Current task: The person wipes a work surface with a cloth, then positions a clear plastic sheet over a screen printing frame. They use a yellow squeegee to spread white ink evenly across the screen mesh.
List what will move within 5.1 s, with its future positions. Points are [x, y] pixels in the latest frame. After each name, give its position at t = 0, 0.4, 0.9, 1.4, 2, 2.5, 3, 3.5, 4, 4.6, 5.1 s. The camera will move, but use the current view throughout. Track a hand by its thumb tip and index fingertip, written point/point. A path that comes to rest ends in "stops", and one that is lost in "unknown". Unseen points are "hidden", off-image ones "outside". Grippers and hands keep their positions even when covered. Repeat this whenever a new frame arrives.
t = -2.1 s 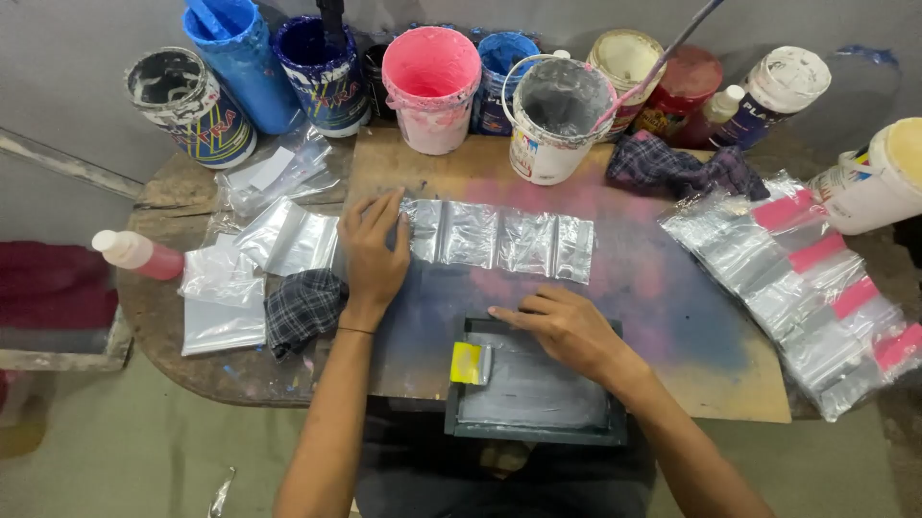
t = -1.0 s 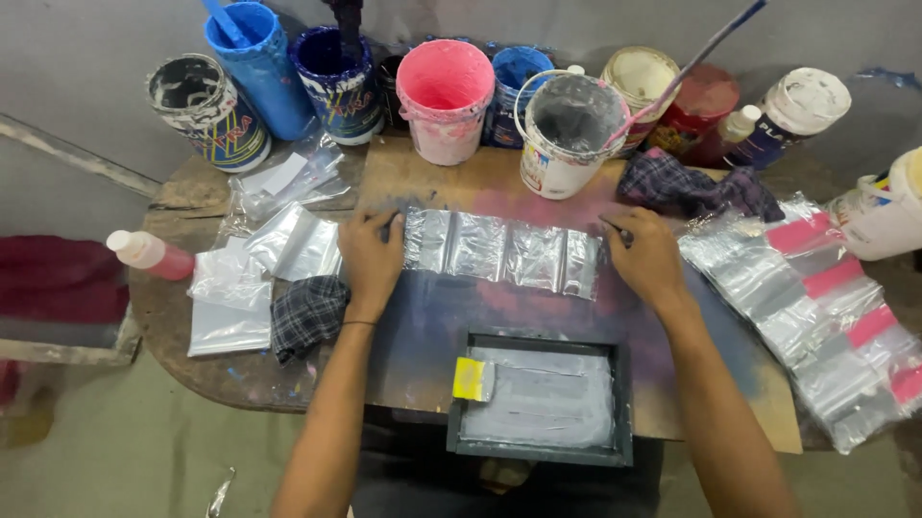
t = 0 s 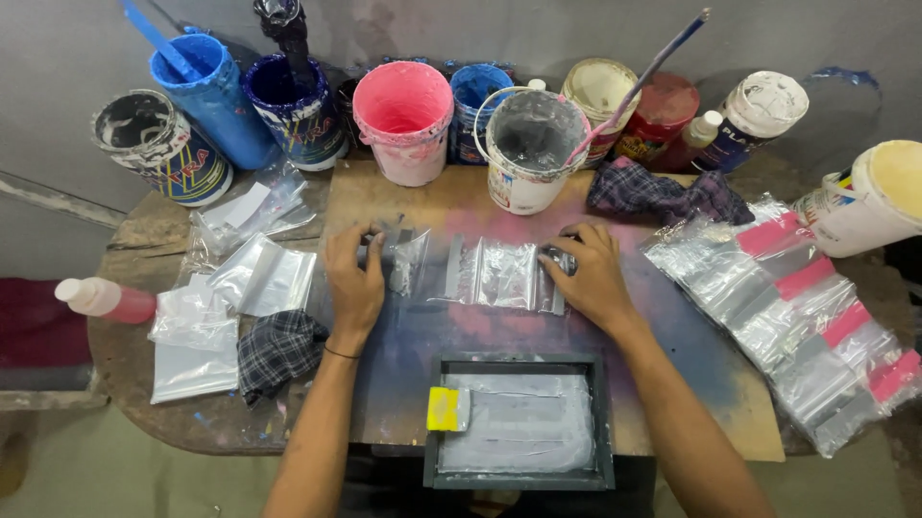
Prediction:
clear plastic sheet with grey stripes: [470, 270] [472, 276] [475, 275] [479, 277] [481, 274] [485, 272] [583, 269] [775, 328] [812, 339] [806, 337] [814, 336]
left hand: [381, 233]/[380, 230] [383, 234]/[383, 231] [382, 235]/[381, 232] [382, 237]/[381, 235] [381, 238]/[380, 235] [378, 237]/[377, 235] [462, 235]/[463, 227] [663, 229]/[664, 224] [740, 223]/[732, 231] [735, 226]/[730, 227] [730, 228]/[727, 227]
right hand: [542, 261]/[545, 247] [548, 254]/[552, 248] [539, 266]/[546, 257] [559, 255]/[550, 235] [585, 261]/[569, 231] [588, 251]/[574, 217] [696, 289]/[695, 250] [850, 394]/[861, 361] [899, 411]/[899, 385] [893, 406]/[885, 382] [903, 407]/[896, 382]

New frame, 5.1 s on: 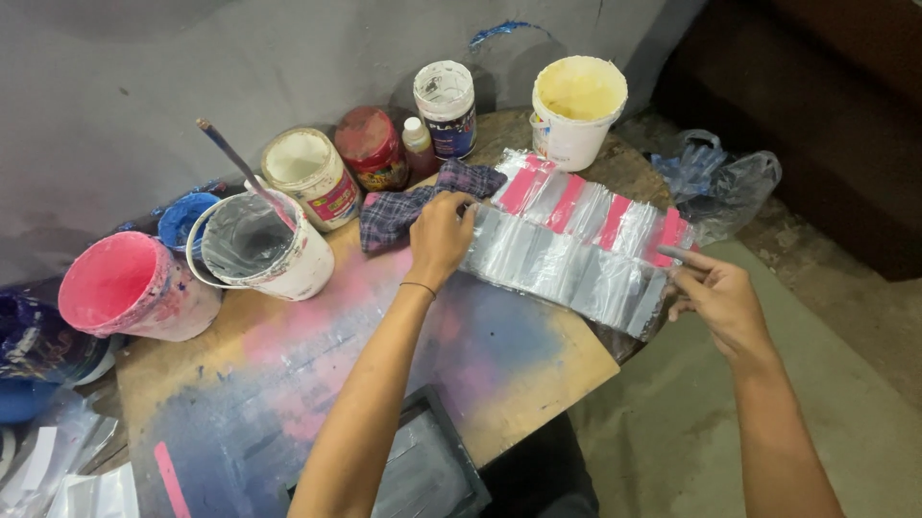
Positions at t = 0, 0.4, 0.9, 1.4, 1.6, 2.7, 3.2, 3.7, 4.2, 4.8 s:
clear plastic sheet with grey stripes: [562, 265] [562, 264] [563, 265] [562, 265] [563, 267] [552, 256] [529, 268] stops
dark grey plaid cloth: outside outside outside outside outside outside outside [186, 475] [223, 456] [278, 381]
left hand: [472, 207]/[475, 205] [472, 205]/[473, 204] [471, 208]/[473, 207] [469, 206]/[470, 205] [470, 206]/[472, 208] [465, 224]/[469, 212] [238, 382]/[242, 366] [180, 490]/[138, 467] [231, 440]/[213, 419] [266, 359]/[267, 342]
right hand: [668, 269]/[658, 251] [672, 268]/[657, 248] [674, 269]/[659, 248] [671, 270]/[659, 248] [669, 271]/[662, 248] [634, 281]/[637, 264] [306, 403]/[285, 389] [213, 441]/[206, 439] [245, 427]/[254, 419] [322, 389]/[303, 374]

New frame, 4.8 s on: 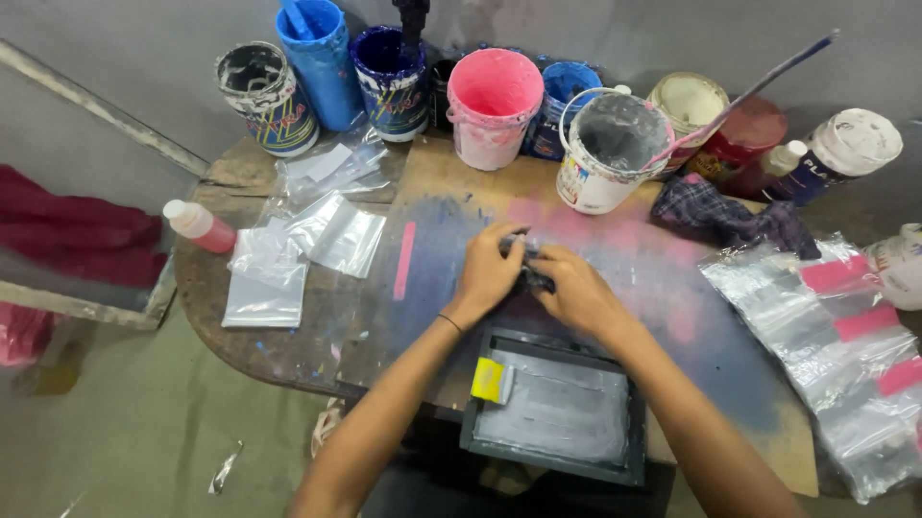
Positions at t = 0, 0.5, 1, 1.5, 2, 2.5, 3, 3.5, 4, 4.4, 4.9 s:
dark grey plaid cloth: [529, 262] [531, 251] [529, 266] [531, 205] [534, 268] [531, 240] [584, 268] [586, 277] [592, 255] [598, 296] [611, 276]
left hand: [523, 237]/[530, 225] [495, 221]/[505, 211] [496, 222]/[506, 215] [497, 219]/[507, 215] [499, 224]/[511, 218] [496, 223]/[508, 217] [503, 226]/[513, 224] [502, 227]/[512, 223] [554, 258]/[564, 235] [581, 292]/[590, 281] [586, 260]/[595, 254]
right hand: [532, 292]/[527, 270] [549, 270]/[537, 256] [551, 282]/[531, 266] [542, 214]/[533, 206] [558, 285]/[538, 269] [554, 261]/[535, 244] [599, 289]/[586, 264] [607, 296]/[585, 272] [591, 275]/[587, 243] [664, 258]/[663, 247] [721, 252]/[719, 238]

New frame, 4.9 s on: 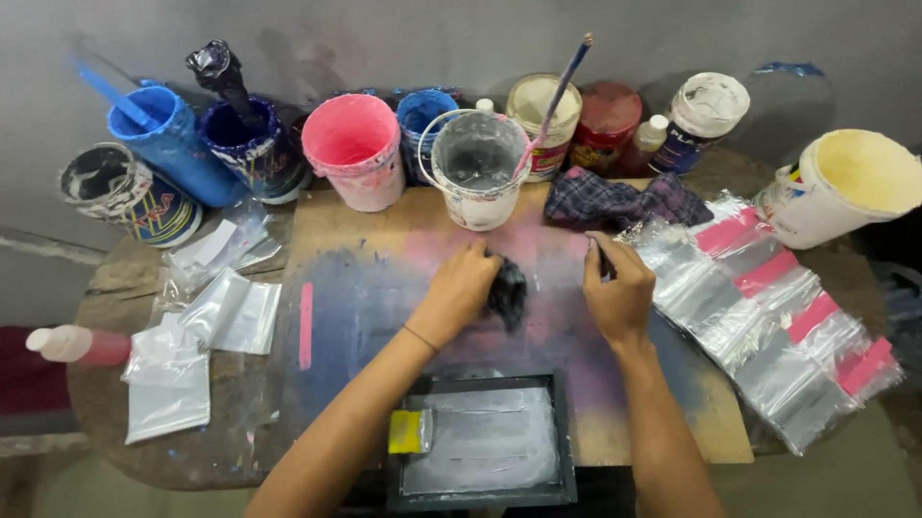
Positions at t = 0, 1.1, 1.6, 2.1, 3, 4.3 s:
dark grey plaid cloth: [506, 292] [496, 274] [530, 301] [540, 281] [530, 267] [528, 277]
left hand: [485, 279]/[494, 270] [479, 279]/[478, 259] [506, 306]/[514, 279] [519, 278]/[523, 269] [519, 267]/[517, 254] [523, 273]/[522, 256]
right hand: [594, 245]/[589, 233] [560, 258]/[557, 249] [572, 247]/[569, 239] stops

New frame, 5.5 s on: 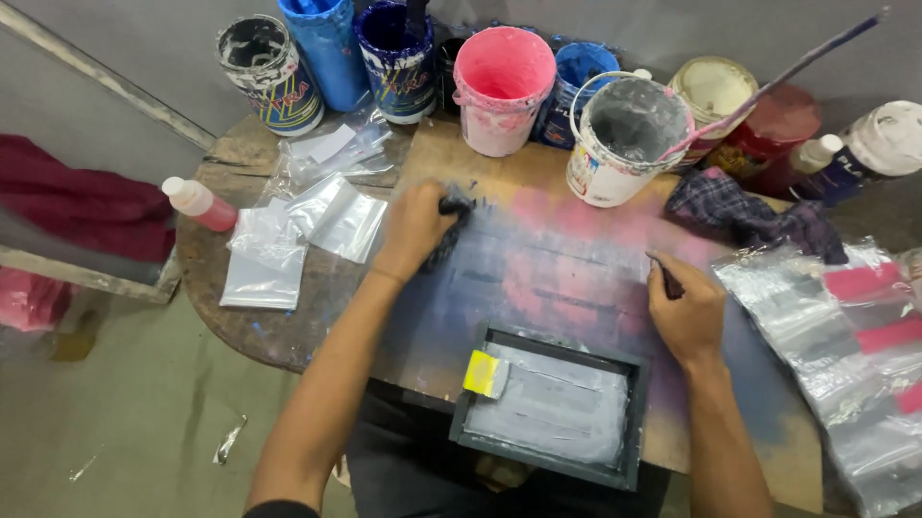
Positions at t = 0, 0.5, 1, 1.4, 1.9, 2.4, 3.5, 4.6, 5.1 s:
dark grey plaid cloth: [449, 220] [442, 246] [472, 255] [482, 247] [484, 233] [478, 244] [530, 249] [535, 257] [531, 236]
left hand: [454, 214]/[445, 201] [450, 238]/[443, 221] [479, 251]/[482, 232] [489, 241]/[490, 224] [497, 222]/[489, 199] [492, 243]/[495, 219] [538, 252]/[541, 226] [545, 263]/[551, 228] [539, 234]/[541, 209]

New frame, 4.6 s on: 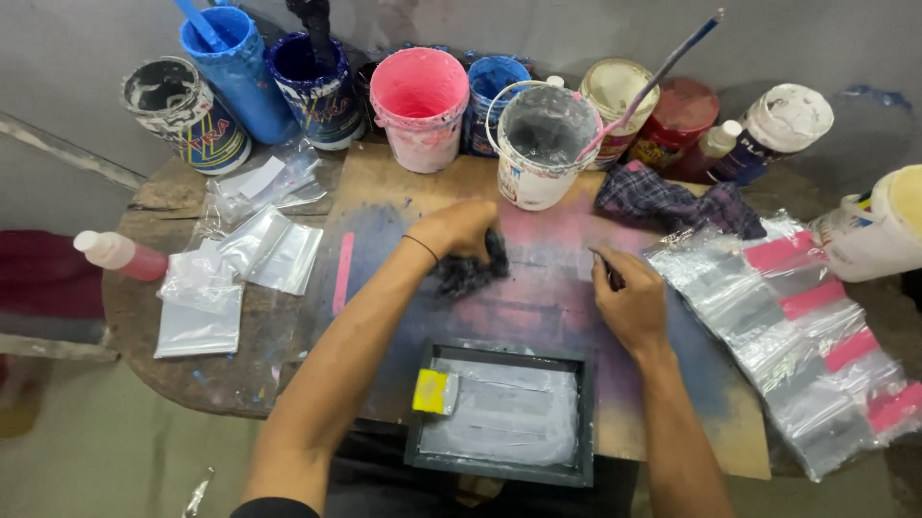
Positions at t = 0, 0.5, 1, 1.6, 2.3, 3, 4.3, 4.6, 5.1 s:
dark grey plaid cloth: [475, 266] [469, 246] [529, 264] [572, 311] [571, 267] [573, 271] [542, 299] [523, 297] [465, 299]
left hand: [485, 270]/[488, 235] [476, 243]/[475, 219] [536, 261]/[543, 246] [586, 314]/[592, 288] [576, 258]/[582, 235] [582, 266]/[577, 241] [591, 279]/[608, 258] [560, 273]/[567, 263] [492, 273]/[486, 266]
right hand: [597, 259]/[589, 249] [595, 257]/[587, 248] [604, 254]/[597, 245] [634, 242]/[631, 233] [625, 245]/[622, 238] [589, 259]/[596, 259] [553, 291]/[589, 286] [545, 287]/[568, 279] [464, 280]/[472, 262]

